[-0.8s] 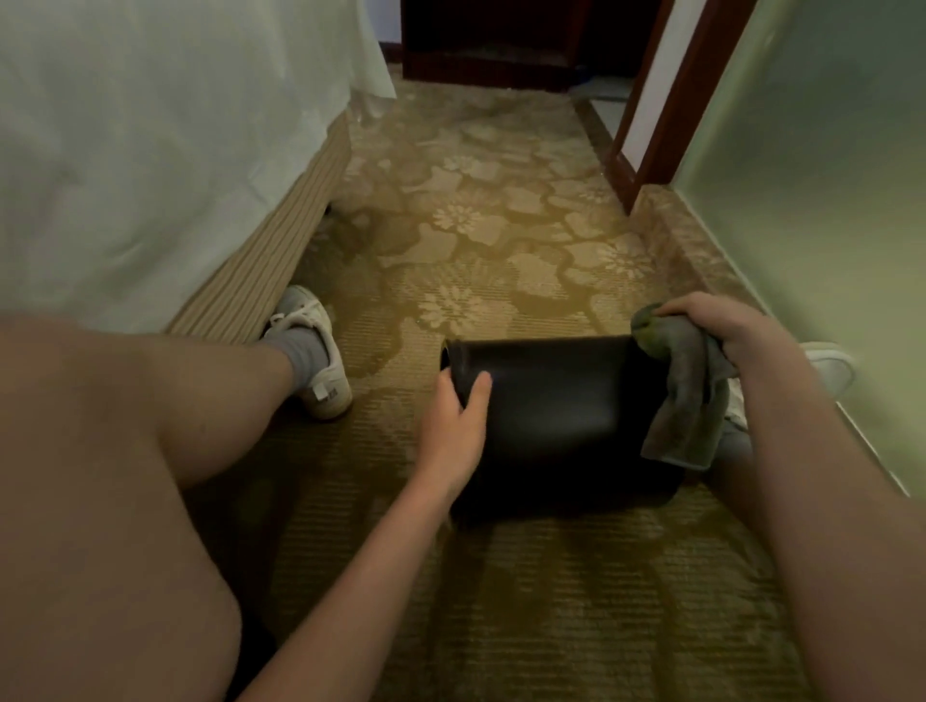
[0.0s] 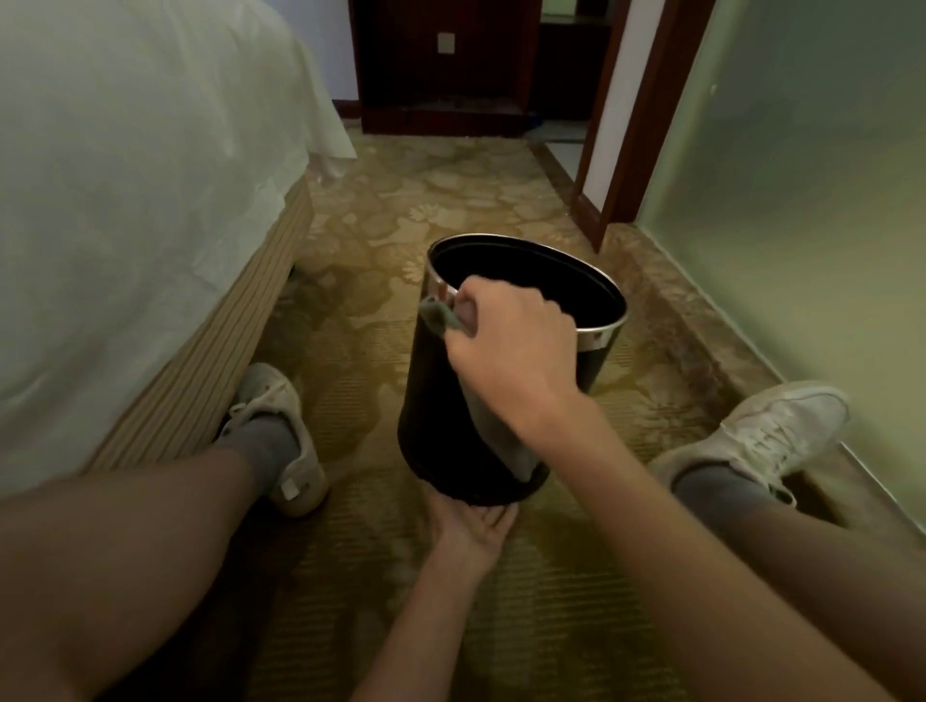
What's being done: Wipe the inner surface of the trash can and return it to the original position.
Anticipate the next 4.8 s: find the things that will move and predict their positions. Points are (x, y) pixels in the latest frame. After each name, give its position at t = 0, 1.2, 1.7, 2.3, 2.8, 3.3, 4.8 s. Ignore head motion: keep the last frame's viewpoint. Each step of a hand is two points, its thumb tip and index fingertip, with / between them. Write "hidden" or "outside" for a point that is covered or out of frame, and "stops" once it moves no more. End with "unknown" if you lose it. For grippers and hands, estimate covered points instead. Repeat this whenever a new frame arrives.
black trash can with silver rim: (499, 369) (505, 366) (498, 340) (467, 287) (512, 317) (521, 312) (518, 300)
gray-green cleaning cloth: (485, 405) (575, 469) (570, 490) (558, 395) stops
left hand: (433, 457)/(481, 466) (550, 363)/(526, 357) (519, 287)/(500, 299) (457, 199)/(456, 208) (539, 226)/(534, 238) (536, 220)/(518, 237) (496, 212)/(491, 222)
right hand: (452, 318)/(458, 308) (575, 444)/(575, 445) (553, 478)/(604, 447) (505, 358)/(494, 373) (576, 377)/(555, 382) (571, 375)/(545, 391) (535, 367)/(523, 378)

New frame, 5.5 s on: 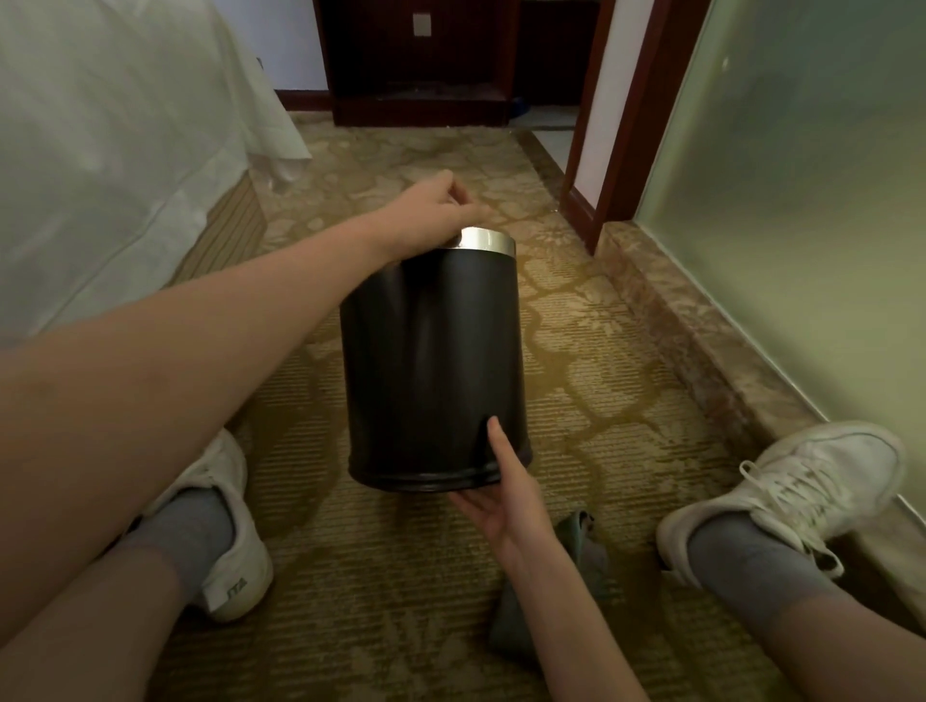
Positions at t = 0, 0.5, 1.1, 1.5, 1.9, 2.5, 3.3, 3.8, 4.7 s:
black trash can with silver rim: (434, 359) (436, 363) (443, 361) (438, 354) (452, 353) (484, 352) (444, 360) (482, 350) (466, 362)
left hand: (491, 214)/(481, 215) (503, 211)/(504, 228) (490, 203)/(504, 228) (450, 224)/(460, 229) (479, 227)/(467, 236) (486, 243)/(468, 241) (435, 231)/(420, 247) (482, 224)/(485, 224) (474, 258)/(480, 254)
right hand: (485, 424)/(480, 441) (478, 429)/(476, 445) (535, 449)/(494, 458) (522, 461)/(509, 459) (459, 454)/(476, 462) (499, 444)/(514, 445) (529, 438)/(515, 456) (496, 449)/(502, 454) (506, 464)/(519, 465)

